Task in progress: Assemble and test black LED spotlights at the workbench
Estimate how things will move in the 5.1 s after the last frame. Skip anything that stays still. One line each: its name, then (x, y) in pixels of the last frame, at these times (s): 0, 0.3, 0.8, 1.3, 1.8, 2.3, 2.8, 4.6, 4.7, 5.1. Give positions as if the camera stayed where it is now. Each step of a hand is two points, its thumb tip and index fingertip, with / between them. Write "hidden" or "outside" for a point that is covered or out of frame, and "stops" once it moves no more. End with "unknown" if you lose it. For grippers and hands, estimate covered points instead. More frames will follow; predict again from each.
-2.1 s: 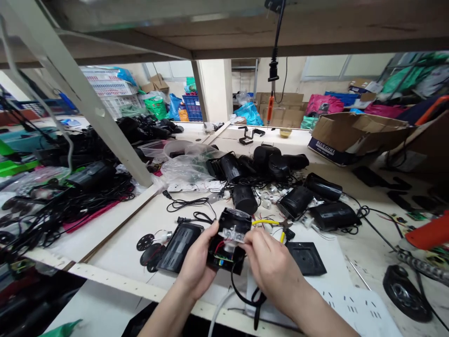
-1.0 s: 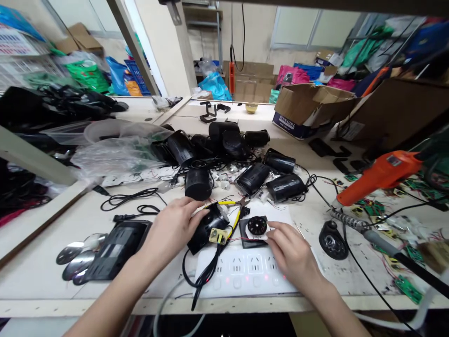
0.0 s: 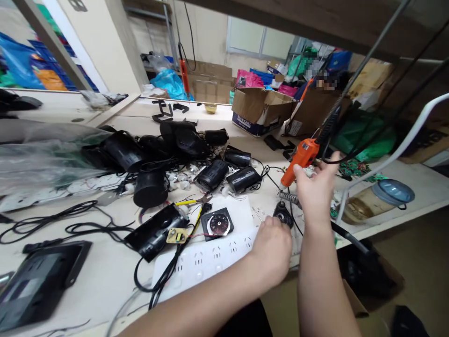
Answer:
orange electric screwdriver: (300, 161) (295, 161) (289, 160) (278, 158) (274, 171) (263, 167) (231, 166) hidden (210, 175) (214, 177)
left hand: (282, 244)/(282, 238) (284, 223)/(283, 219) (293, 220)/(290, 212) (284, 239)/(285, 233) (213, 243)/(219, 210) (219, 240)/(217, 220) (217, 239)/(213, 228) stops

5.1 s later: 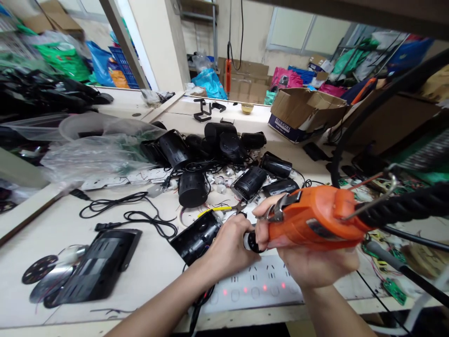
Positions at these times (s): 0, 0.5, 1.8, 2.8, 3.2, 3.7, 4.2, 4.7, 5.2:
orange electric screwdriver: (314, 220) hidden (376, 225) (352, 225) (343, 221) (413, 239) (390, 225) (358, 210) (371, 218)
shiny black pattern disc: (253, 242) (254, 241) (256, 239) (257, 238) (256, 237) (254, 233) (244, 209) (240, 206) (237, 214)
left hand: (255, 254)/(256, 244) (256, 253)/(256, 248) (263, 259)/(259, 239) (261, 255)/(261, 236) (262, 258)/(262, 235) (258, 249)/(257, 225) (249, 222)/(251, 204) (240, 218)/(249, 201) (229, 227)/(247, 214)

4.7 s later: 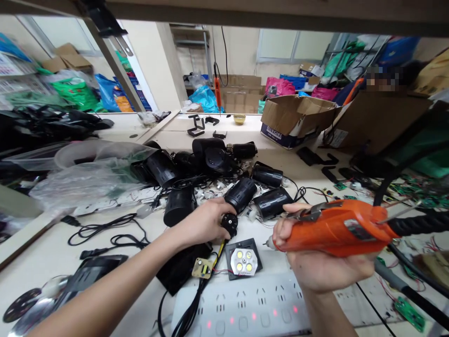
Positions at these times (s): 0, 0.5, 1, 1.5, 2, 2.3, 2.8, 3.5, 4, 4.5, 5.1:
orange electric screwdriver: (332, 230) (346, 240) (334, 238) (335, 239) (335, 242) (335, 243) (331, 240) (324, 239) stops
shiny black pattern disc: (229, 223) (227, 232) stops
left hand: (228, 237)/(238, 217) (218, 246)/(238, 231) (219, 243)/(238, 229) (241, 271)/(249, 235) (248, 279)/(250, 258) (248, 279)/(250, 256) (248, 279)/(250, 257) (251, 284)/(249, 257) (252, 288)/(251, 256) (250, 286)/(252, 256) (225, 240)/(230, 221)
right hand: (377, 247)/(297, 211) (399, 268)/(306, 215) (383, 254)/(296, 217) (390, 251)/(299, 219) (382, 258)/(298, 222) (383, 256)/(298, 223) (379, 258)/(293, 220) (368, 253)/(288, 220) (366, 250)/(288, 220) (351, 250)/(285, 223) (368, 256)/(290, 221)

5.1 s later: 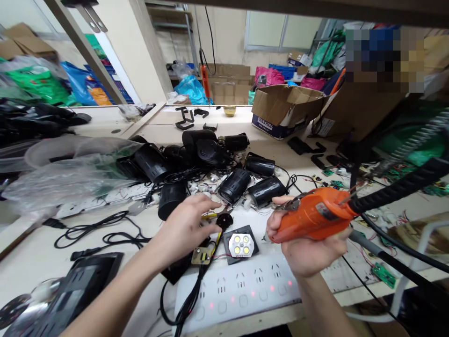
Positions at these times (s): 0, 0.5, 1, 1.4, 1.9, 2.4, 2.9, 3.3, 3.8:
orange electric screwdriver: (311, 216) (244, 188) (258, 190) (312, 200) (316, 195) (315, 193) (317, 193) (316, 192) (309, 194)
shiny black pattern disc: (224, 220) (223, 221) (223, 221) (224, 220) (222, 227) (200, 251) (186, 272) (151, 281) (114, 281)
left hand: (222, 228)/(226, 210) (214, 228)/(219, 214) (225, 234)/(228, 216) (215, 224)/(233, 217) (222, 235)/(229, 216) (210, 262)/(206, 237) (198, 278)/(197, 251) (159, 268)/(173, 254) (123, 274)/(143, 265)
right hand: (351, 225)/(283, 203) (266, 186)/(226, 180) (285, 190)/(234, 181) (347, 204)/(286, 188) (347, 195)/(296, 186) (344, 190)/(303, 186) (341, 191)/(309, 183) (338, 189)/(308, 184) (327, 184)/(303, 183)

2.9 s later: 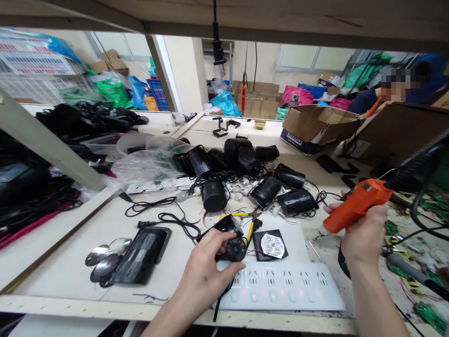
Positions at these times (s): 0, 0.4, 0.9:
orange electric screwdriver: (356, 206) (355, 204) (347, 205)
shiny black pattern disc: (235, 249) (217, 246) (185, 243)
left hand: (238, 261)/(238, 238) (216, 241)/(220, 235) (181, 242)/(197, 239)
right hand: (384, 205)/(347, 196) (381, 203)/(345, 197) (369, 197)/(340, 195)

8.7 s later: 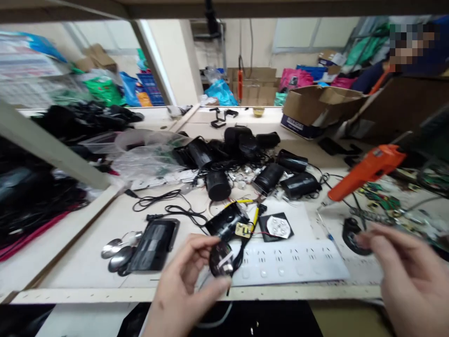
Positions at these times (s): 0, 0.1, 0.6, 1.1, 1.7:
shiny black pattern disc: (222, 259) outside (289, 305) (294, 309) (300, 314)
left hand: (228, 271)/(217, 243) outside/(288, 325) (309, 328)/(301, 304) unknown
right hand: (376, 244)/(371, 230) (330, 314)/(333, 329) unknown

